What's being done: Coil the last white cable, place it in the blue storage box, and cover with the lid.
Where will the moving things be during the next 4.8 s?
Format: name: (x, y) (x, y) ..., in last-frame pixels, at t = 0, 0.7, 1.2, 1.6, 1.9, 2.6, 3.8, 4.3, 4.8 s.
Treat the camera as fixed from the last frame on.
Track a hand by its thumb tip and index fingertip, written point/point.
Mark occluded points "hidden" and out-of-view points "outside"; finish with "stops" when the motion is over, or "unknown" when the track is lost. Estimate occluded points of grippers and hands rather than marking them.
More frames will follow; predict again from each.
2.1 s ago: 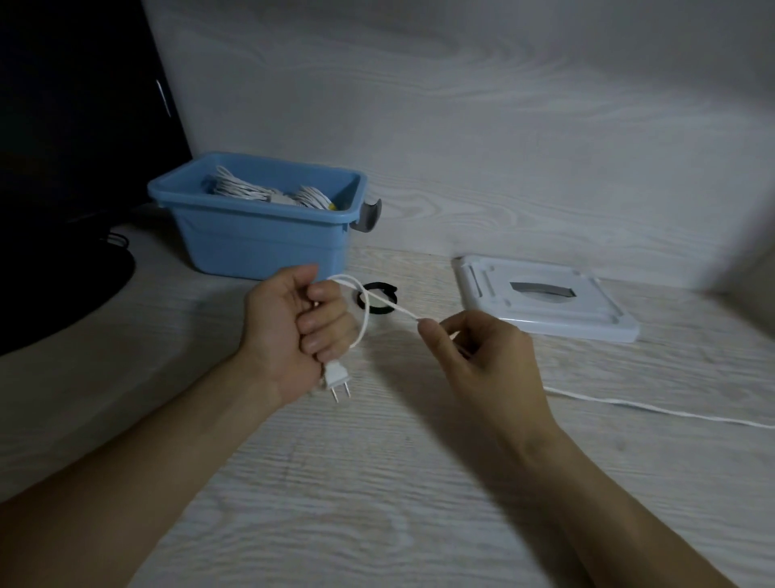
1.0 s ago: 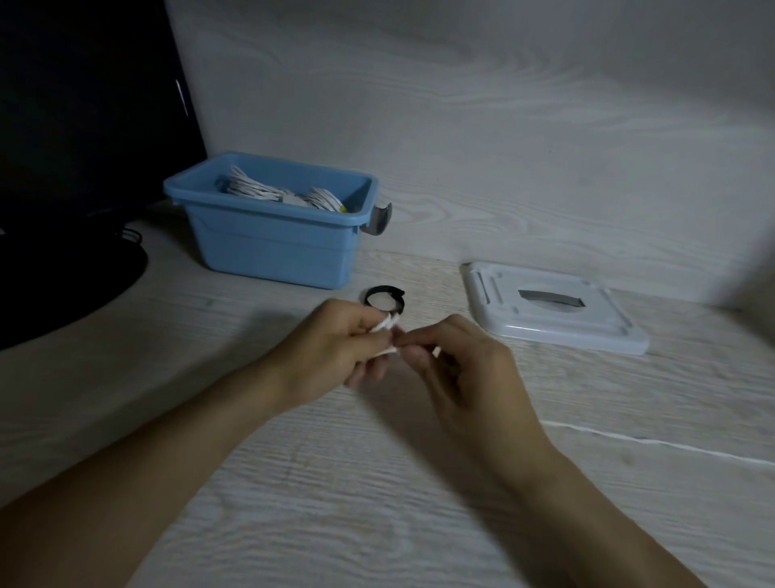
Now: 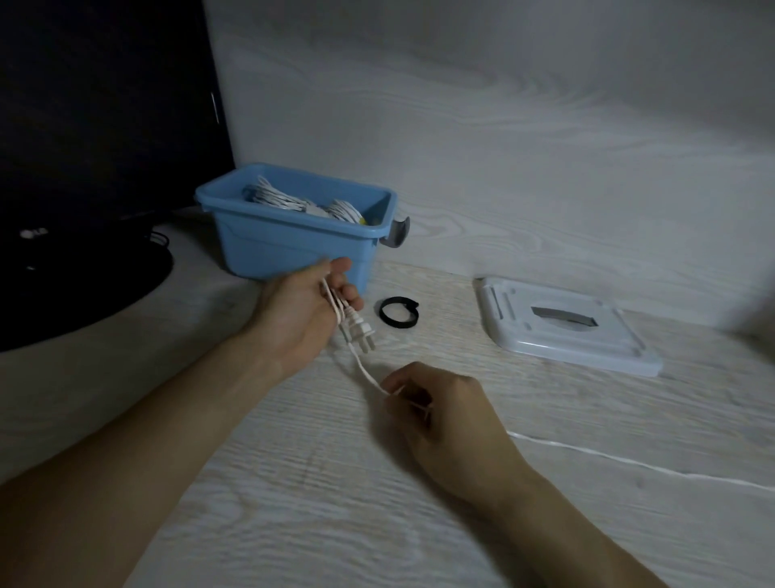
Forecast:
white power cable: (343, 318) (394, 389) (386, 364) (334, 308) (388, 316) (397, 374) (407, 368) (409, 354) (339, 311)
left hand: (329, 252)/(353, 264) (425, 345)/(387, 393) (389, 310)/(352, 329) (313, 245)/(334, 252) (420, 326)/(414, 322) (416, 348)/(371, 372) (424, 330)/(416, 391) (408, 332)/(395, 360) (306, 251)/(322, 258)
right hand: (393, 399)/(383, 393) (414, 358)/(430, 373) (420, 348)/(425, 382) (401, 385)/(394, 392) (403, 389)/(393, 399) (431, 372)/(448, 375) (422, 361)/(443, 353) (448, 336)/(434, 327) (404, 404)/(369, 373)

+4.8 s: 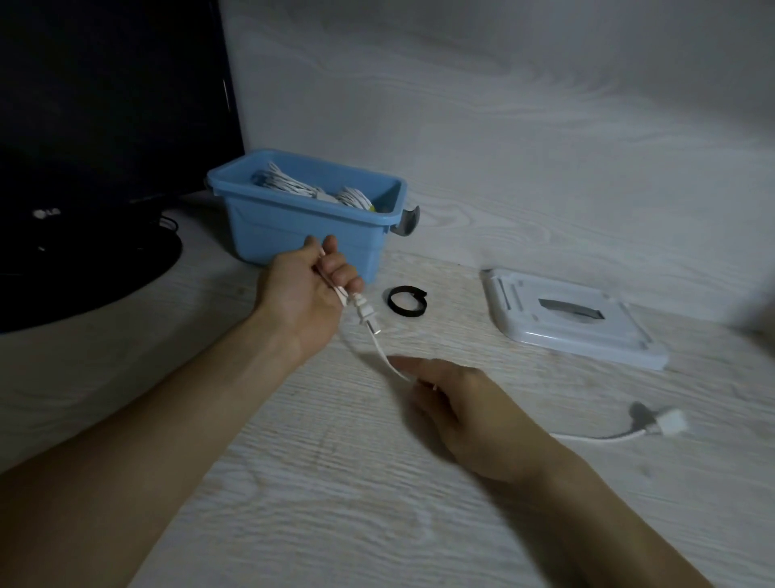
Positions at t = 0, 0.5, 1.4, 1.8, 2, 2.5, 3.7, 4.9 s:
white power cable: (351, 297) (403, 298) (347, 273) (377, 298) (414, 312) (411, 353) (415, 356) (386, 329)
black cable tie strap: (407, 302) (407, 302) (407, 302) (407, 302) (407, 302) (407, 302) (407, 302) (444, 287)
left hand: (318, 236)/(335, 243) (407, 304)/(417, 320) (275, 209)/(322, 235) (364, 232)/(405, 274) (423, 321)/(431, 324) (433, 304)/(386, 344) (422, 298)/(411, 335) (368, 262)/(370, 306)
right hand: (415, 390)/(380, 359) (416, 367)/(394, 358) (431, 352)/(420, 340) (410, 396)/(378, 379) (413, 386)/(381, 363) (439, 343)/(439, 338) (438, 339)/(420, 317) (462, 294)/(451, 301)

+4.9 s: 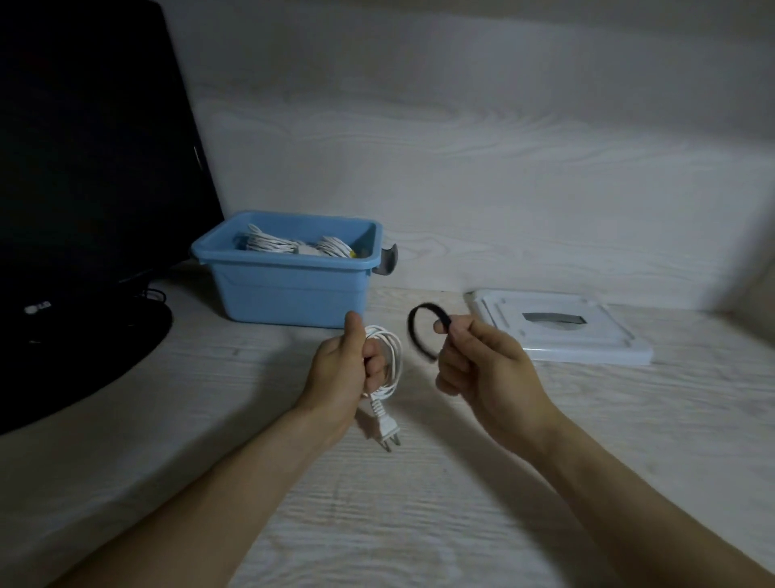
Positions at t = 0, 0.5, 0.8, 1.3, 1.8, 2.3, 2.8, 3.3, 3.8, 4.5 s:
white power cable: (383, 370) (397, 374) (408, 383) (409, 389) (411, 390) (408, 373) (418, 385) (420, 395) (412, 384) (422, 425)
black cable tie strap: (429, 330) (445, 362) (444, 358) (465, 389) (471, 364) (430, 369) (447, 386) (452, 385) (420, 395) (441, 368)
left hand: (355, 308)/(364, 350) (422, 351)/(412, 374) (430, 359)/(418, 386) (432, 366)/(433, 398) (416, 347)/(416, 381) (415, 343)/(431, 340) (428, 355)/(442, 364) (433, 375)/(438, 371) (411, 349)/(412, 381) (439, 363)/(424, 399)
right hand: (448, 325)/(439, 334) (449, 355)/(439, 376) (441, 377)/(427, 342) (441, 382)/(447, 386) (452, 376)/(468, 383) (440, 382)/(428, 366) (426, 387)/(422, 369) (434, 397)/(441, 384) (414, 417)/(434, 397) (436, 350)/(430, 359)

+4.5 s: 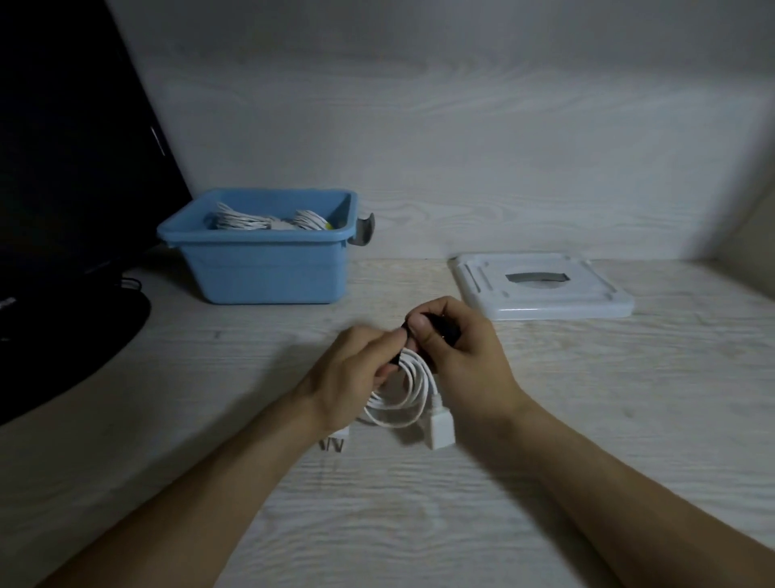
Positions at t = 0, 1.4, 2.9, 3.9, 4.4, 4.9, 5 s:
white power cable: (401, 390) (479, 300) (425, 301) (435, 307) (440, 293) (432, 284) (433, 287)
black cable tie strap: (415, 333) (480, 273) (428, 280) (450, 283) (451, 273) (437, 257) (436, 261)
left hand: (415, 329)/(401, 366) (462, 271)/(461, 270) (423, 276)/(428, 291) (440, 288)/(441, 290) (443, 270)/(442, 285) (428, 260)/(429, 275) (426, 265)/(428, 280)
right hand: (413, 317)/(408, 326) (470, 295)/(470, 297) (421, 304)/(426, 289) (444, 252)/(440, 269) (451, 247)/(441, 260) (435, 268)/(430, 283) (433, 269)/(429, 283)

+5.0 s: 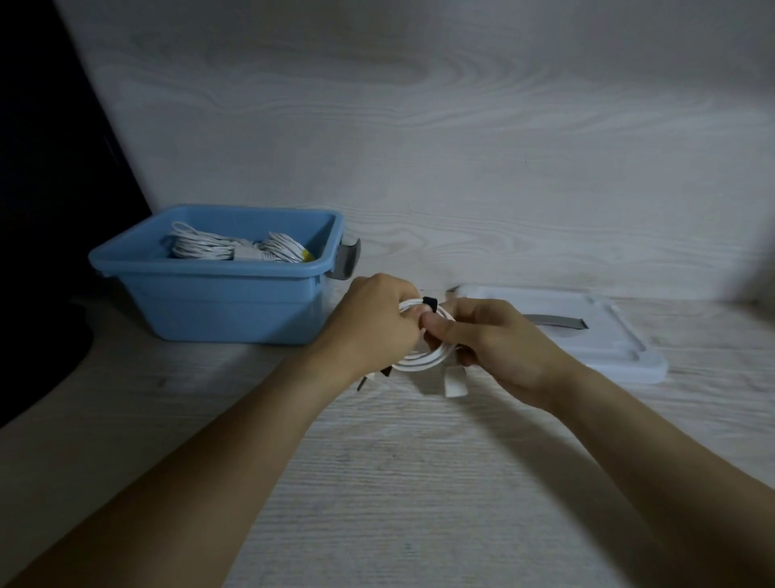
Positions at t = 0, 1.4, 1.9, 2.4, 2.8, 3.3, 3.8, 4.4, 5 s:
white power cable: (425, 338) (419, 349) (411, 353) (415, 364) (435, 349) (431, 339) (417, 337) (414, 352) (425, 342)
black cable tie strap: (430, 306) (427, 340) (425, 337) (441, 308) (443, 330) (430, 321) (432, 305) (426, 314) (442, 321)
left hand: (417, 309)/(419, 329) (425, 314)/(401, 339) (417, 319)/(425, 338) (426, 332)/(424, 354) (438, 328)/(430, 339) (427, 302)/(427, 305) (411, 317)/(432, 306) (420, 314)/(411, 342) (428, 320)/(433, 321)
right hand: (425, 317)/(420, 332) (434, 356)/(425, 313) (427, 327)/(426, 316) (437, 308)/(442, 325) (439, 317)/(439, 312) (440, 290)/(430, 335) (409, 342)/(405, 336) (420, 325)/(422, 318) (442, 309)/(426, 307)

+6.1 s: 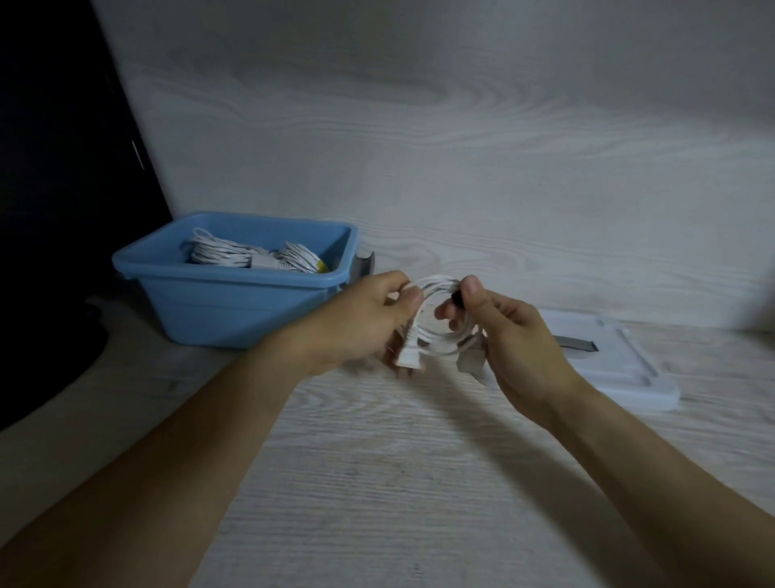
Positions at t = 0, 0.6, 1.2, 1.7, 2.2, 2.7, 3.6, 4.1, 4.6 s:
white power cable: (436, 319) (243, 192) (310, 246) (310, 246) (310, 246) hidden hidden hidden hidden
black cable tie strap: (458, 298) (268, 173) (338, 241) (338, 241) (338, 241) hidden hidden hidden hidden
blue storage box: (239, 281) (239, 281) (240, 284) (282, 297) (295, 297) (362, 313) (365, 322) (395, 320) (396, 318)
white lid with gray handle: (569, 354) (569, 354) (569, 354) (571, 361) (584, 335) (446, 238) (378, 259) (404, 260) (404, 259)
left hand: (422, 288)/(425, 308) (253, 205)/(243, 200) (344, 275)/(318, 291) (413, 282)/(395, 290) (366, 284)/(365, 301) (430, 257)/(422, 272) (270, 223)/(243, 234) (325, 249)/(320, 259) (317, 248)/(315, 265)
right hand: (469, 279)/(443, 320) (461, 307)/(461, 299) (486, 389)/(487, 347) (469, 370)/(483, 320) (499, 296)/(502, 306) (471, 273)/(465, 247) (442, 327)/(463, 269) (465, 319)/(489, 278) (494, 271)/(497, 262)

